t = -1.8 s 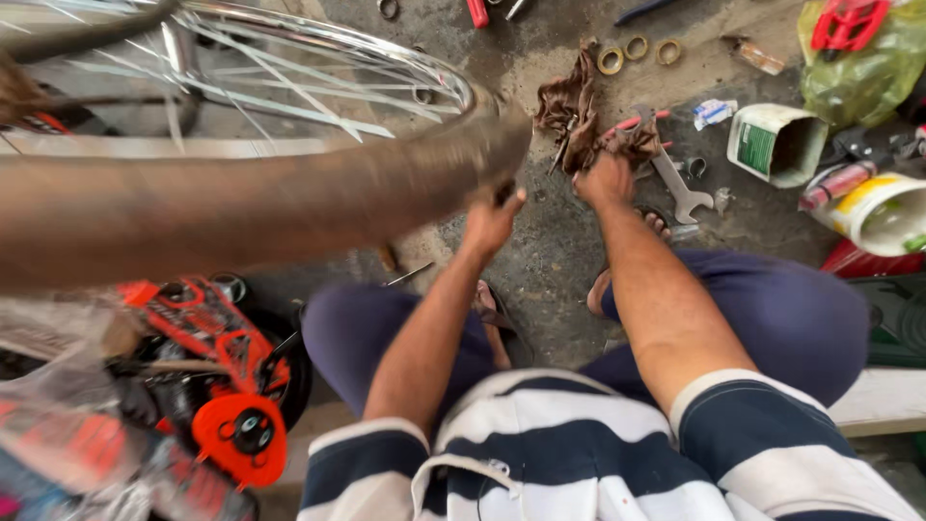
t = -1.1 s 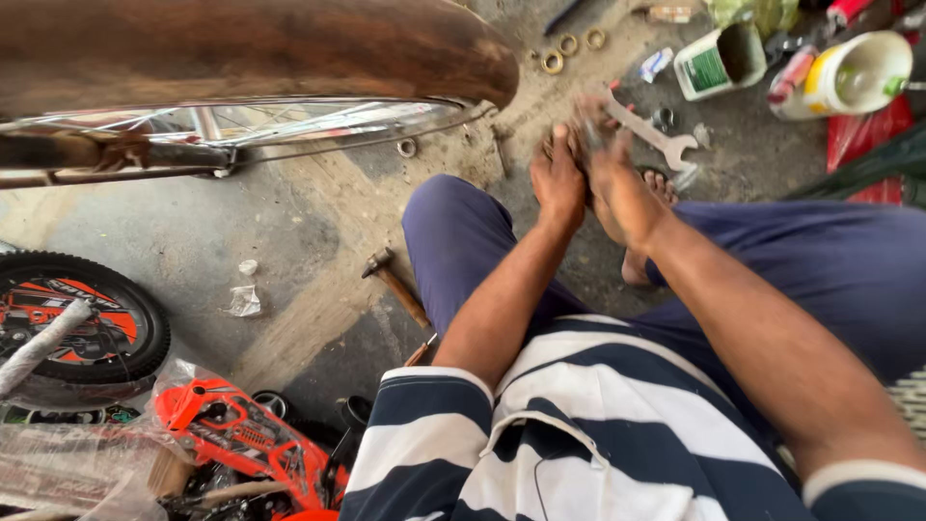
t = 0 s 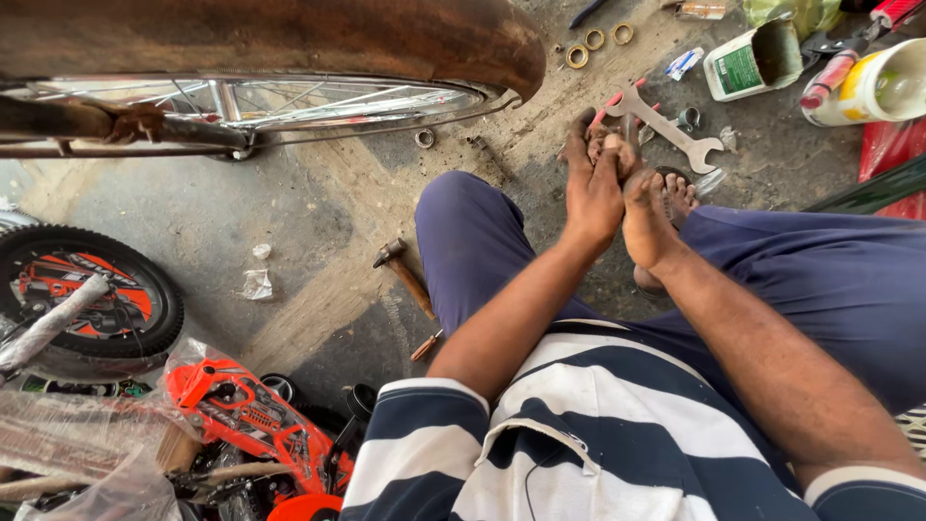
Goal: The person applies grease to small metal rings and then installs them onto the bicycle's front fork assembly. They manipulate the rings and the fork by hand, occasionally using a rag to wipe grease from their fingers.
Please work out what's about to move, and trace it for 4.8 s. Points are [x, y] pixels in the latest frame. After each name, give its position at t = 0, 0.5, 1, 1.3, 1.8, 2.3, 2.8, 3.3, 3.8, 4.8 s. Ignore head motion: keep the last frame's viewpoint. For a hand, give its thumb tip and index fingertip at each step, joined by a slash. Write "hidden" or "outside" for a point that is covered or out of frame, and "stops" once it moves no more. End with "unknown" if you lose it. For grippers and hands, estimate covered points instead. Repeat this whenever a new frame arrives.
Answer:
brown greasy rag: [612, 149] [593, 144] [592, 140] [584, 144] [580, 176] [565, 177] [611, 183] [615, 181] [574, 154] [621, 194]
left hand: [600, 139]/[594, 117] [581, 130]/[581, 114] [553, 117]/[585, 120] [546, 106]/[567, 106] [554, 136]/[573, 128] [550, 145]/[569, 143] [618, 191]/[609, 163] [595, 163]/[618, 166] [566, 156]/[577, 143] [608, 225]/[570, 186]
right hand: [660, 161]/[627, 112] [576, 193]/[587, 120] [587, 244]/[588, 186] [602, 231]/[588, 173] [602, 233]/[577, 200] [566, 260]/[560, 197] [614, 194]/[611, 116] [648, 189]/[643, 96] [562, 254]/[587, 155] [735, 145]/[754, 48]

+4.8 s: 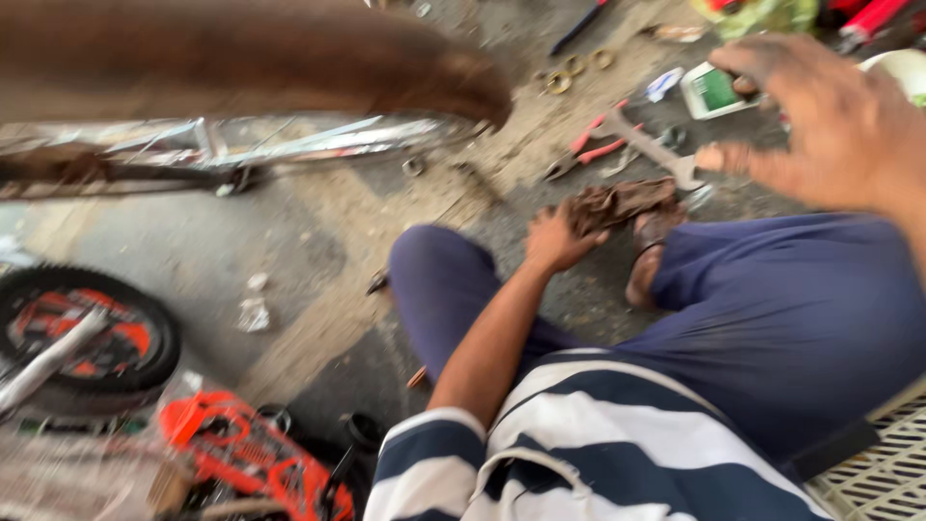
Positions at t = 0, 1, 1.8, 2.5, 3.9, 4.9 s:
small blue and white box: [664, 84] [664, 79] [625, 131] [607, 136] [624, 154] [627, 139]
left hand: [603, 236]/[566, 197] [606, 169]/[593, 146] [616, 125]/[615, 96] [609, 132]/[607, 101] [598, 125]/[645, 111] [552, 81]/[619, 53]
right hand: [716, 161]/[734, 65] [653, 102]/[671, 78] [643, 112]/[642, 101] [641, 108]/[666, 88] [646, 135]/[612, 97] [600, 145]/[628, 115]

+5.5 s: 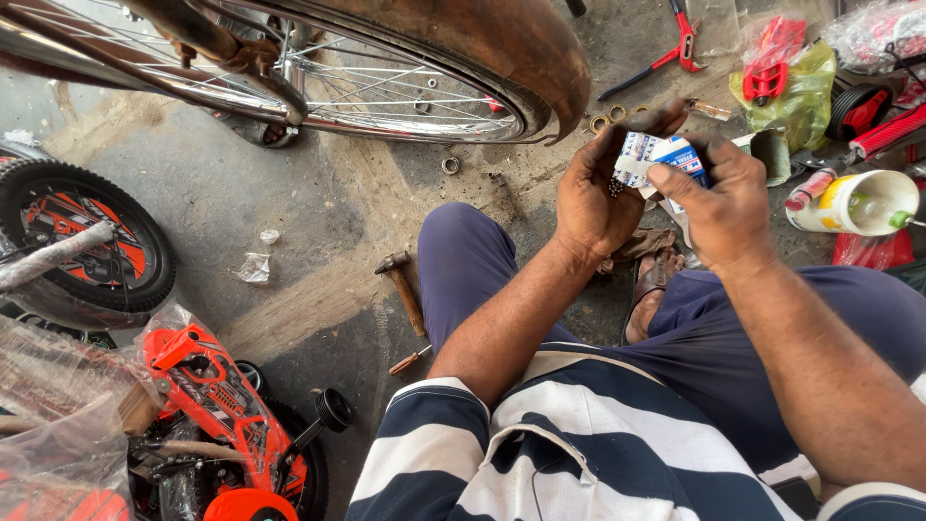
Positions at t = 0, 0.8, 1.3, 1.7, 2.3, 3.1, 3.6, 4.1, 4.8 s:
small blue and white box: [677, 162] [695, 160] [794, 135] [711, 176] [913, 173] [773, 209] [757, 197] [731, 176] [731, 176]
printed paper bearing packet: [635, 158] [658, 152] [758, 139] [665, 163] [645, 181] [676, 196] [702, 190] [662, 114] [691, 102]
small steel ball bearings: [615, 187] [617, 190] [618, 192] [619, 199] [623, 210] [651, 218] [640, 194] [630, 169] [636, 147]
left hand: [602, 126]/[653, 120] [647, 147]/[654, 142] [595, 129]/[648, 138] [620, 152]/[659, 131] [628, 167]/[649, 152] [663, 191]/[672, 185] [704, 162]/[740, 138] [602, 122]/[645, 104] [616, 98]/[631, 74]
right hand: [657, 168]/[663, 147] [649, 189]/[676, 146] [753, 155]/[779, 121] [660, 200]/[673, 153] [902, 159]/[880, 148] [756, 212]/[768, 205] [733, 198]/[716, 179] [673, 146]/[668, 93] [695, 113]/[676, 88]

